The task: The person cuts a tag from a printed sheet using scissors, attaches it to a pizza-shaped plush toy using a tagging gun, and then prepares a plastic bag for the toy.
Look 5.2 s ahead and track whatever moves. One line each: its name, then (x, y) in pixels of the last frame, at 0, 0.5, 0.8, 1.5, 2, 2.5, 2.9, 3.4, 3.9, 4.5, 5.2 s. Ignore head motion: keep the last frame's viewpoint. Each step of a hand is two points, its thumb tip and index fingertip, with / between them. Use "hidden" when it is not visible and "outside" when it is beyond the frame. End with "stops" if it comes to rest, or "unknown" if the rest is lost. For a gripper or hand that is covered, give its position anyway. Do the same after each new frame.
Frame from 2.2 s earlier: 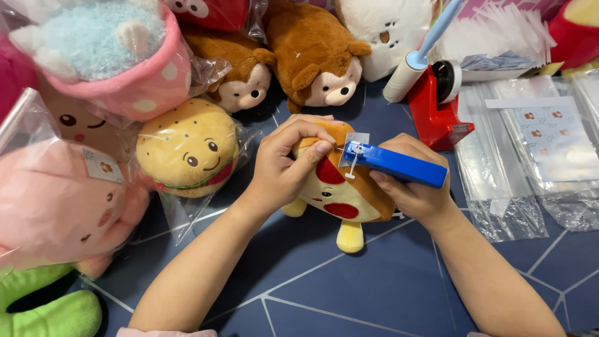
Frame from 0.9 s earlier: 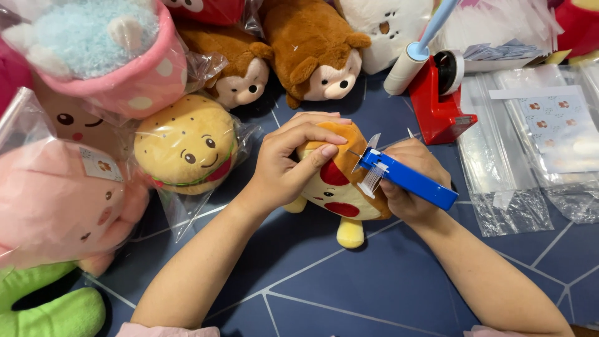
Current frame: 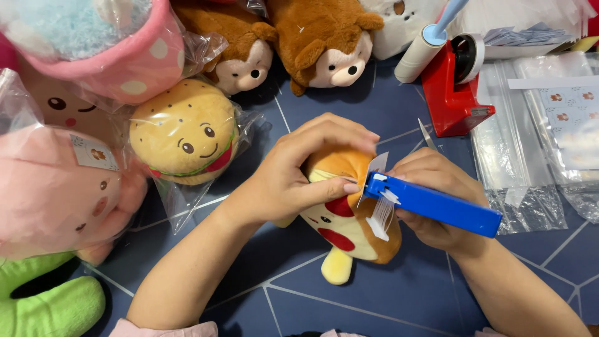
pizza slice plush toy: (346, 208) (345, 207) (348, 206) (340, 189) (333, 180) (334, 172) (341, 172) (333, 159) (328, 154) (328, 131) (312, 102)
blue tagging gun: (432, 205) (429, 184) (427, 185) (427, 170) (435, 145) (527, 116) (450, 113) (395, 108) (389, 112) stops
small printed paper tag: (374, 172) (369, 167) (375, 166) (372, 153) (373, 147) (358, 147) (369, 150) (359, 123) (351, 116) (355, 95) (330, 52)
left hand: (357, 183)/(372, 150) (361, 177)/(361, 131) (365, 183)/(362, 139) (363, 193)/(363, 123) (344, 156)/(319, 136) (343, 150)/(322, 116) (320, 138)/(330, 110) (315, 125)/(327, 97) (313, 119)/(315, 94) (301, 145)/(324, 69) (295, 121)/(277, 51)
right hand: (400, 211)/(393, 184) (417, 201)/(385, 186) (400, 200)/(399, 219) (401, 182)/(389, 184) (424, 161)/(395, 157) (522, 122)/(484, 118) (460, 125)/(467, 91) (409, 129)/(428, 77) (395, 136)/(394, 109) (363, 161)/(371, 130) (355, 162)/(353, 126)

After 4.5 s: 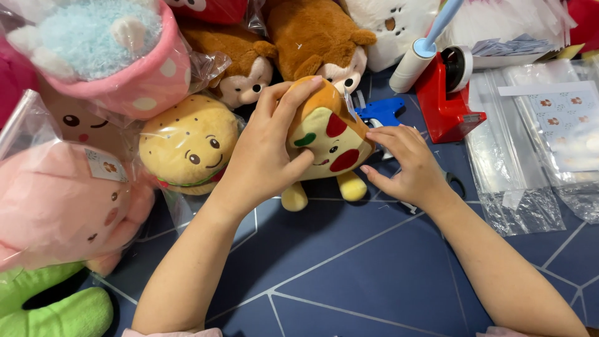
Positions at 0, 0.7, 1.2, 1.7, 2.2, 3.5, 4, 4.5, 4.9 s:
pizza slice plush toy: (326, 139) (311, 113) (308, 106) stops
small printed paper tag: (350, 105) (326, 66) (329, 57) stops
clear plastic bag: hidden hidden hidden hidden outside hidden (593, 115) (596, 122) (593, 129)
left hand: (301, 153)/(321, 81) (295, 131)/(277, 66) (298, 124)/(279, 83) (346, 246)/(350, 245) (344, 246)/(350, 246) (344, 252)/(351, 250) stops
right hand: (361, 167)/(367, 137) (354, 169)/(350, 134) (354, 164)/(352, 129) (396, 165)/(399, 162) (511, 153)/(541, 135) unknown

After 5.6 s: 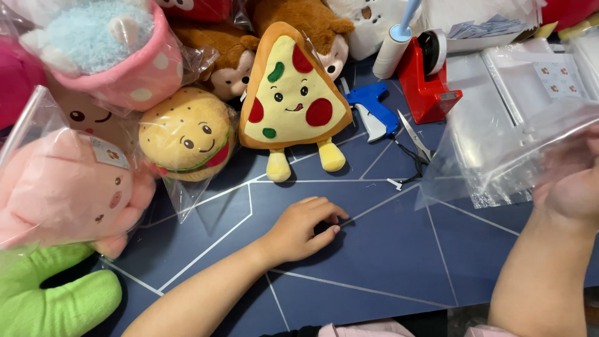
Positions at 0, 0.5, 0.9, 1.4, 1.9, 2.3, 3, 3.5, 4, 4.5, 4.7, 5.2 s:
clear plastic bag: (505, 154) (408, 224) (388, 235) (366, 244) (332, 219) (316, 218) (319, 232) (321, 234) (327, 239) (348, 250) (351, 251) (353, 256)
left hand: (337, 228)/(346, 217) (344, 233)/(329, 187) (318, 213)/(271, 177) (243, 204)/(243, 214) (247, 162)/(244, 186) (249, 153)/(243, 134) (258, 154)/(261, 166) (261, 175)/(257, 148) (268, 181)/(269, 172) (273, 192)/(274, 196) (270, 195)/(271, 203) (281, 231)/(274, 229)
right hand: (592, 144)/(574, 143) (482, 206)/(475, 207) (469, 199)/(475, 186) (380, 225)/(374, 204) (416, 164)/(390, 143) (362, 138)/(360, 132) (368, 120)/(365, 124) (365, 138)/(363, 159) (364, 144)/(359, 158) (383, 146)/(377, 159) (376, 146)/(374, 160) (363, 148)/(353, 151)

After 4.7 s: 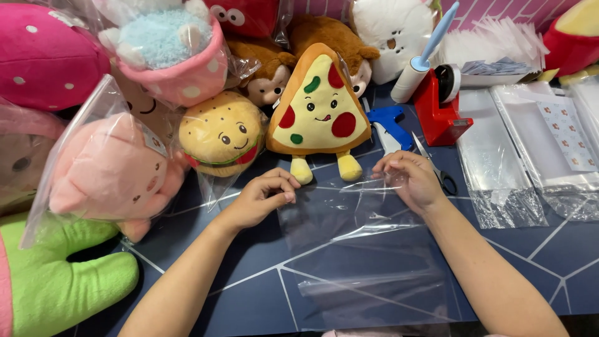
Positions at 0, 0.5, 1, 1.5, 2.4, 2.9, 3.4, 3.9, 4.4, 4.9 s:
left hand: (291, 195)/(291, 202) (300, 228)/(292, 227) (304, 201)/(304, 215) (299, 192)/(296, 213) (280, 185)/(285, 197) (294, 189)/(300, 198) (292, 187)/(295, 193) (284, 176)/(286, 179) (288, 179)/(290, 181) (279, 173)/(283, 175)
right hand: (392, 161)/(389, 173) (379, 162)/(369, 164) (385, 160)/(371, 163) (387, 181)/(388, 193) (379, 170)/(374, 178) (380, 164)/(376, 170) (383, 164)/(379, 171) (380, 164)/(378, 173) (393, 170)/(394, 182) (374, 165)/(372, 171)

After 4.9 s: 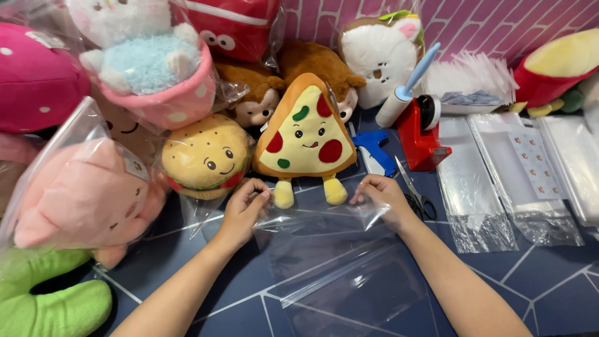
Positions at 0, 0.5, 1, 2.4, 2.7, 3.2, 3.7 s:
pizza slice plush toy: (307, 134) (307, 134) (314, 136) (313, 155) (309, 162) (308, 173) (305, 175)
small printed paper tag: (332, 96) (332, 96) (340, 99) (284, 104) (282, 111) (297, 123) (301, 128)
clear plastic bag: (342, 267) (339, 268) (338, 267) (345, 268) (345, 267) (337, 262) (322, 254)
left hand: (265, 194)/(269, 196) (263, 194)/(265, 196) (265, 193)/(268, 195) (272, 180)/(269, 169) (281, 181)/(261, 153) (274, 182)/(263, 156) (267, 183)/(266, 159)
right hand: (359, 187)/(357, 193) (359, 184)/(355, 185) (354, 184)/(351, 182) (367, 173)/(366, 178) (367, 173)/(367, 177) (366, 177)/(367, 182) (369, 199)/(360, 202)

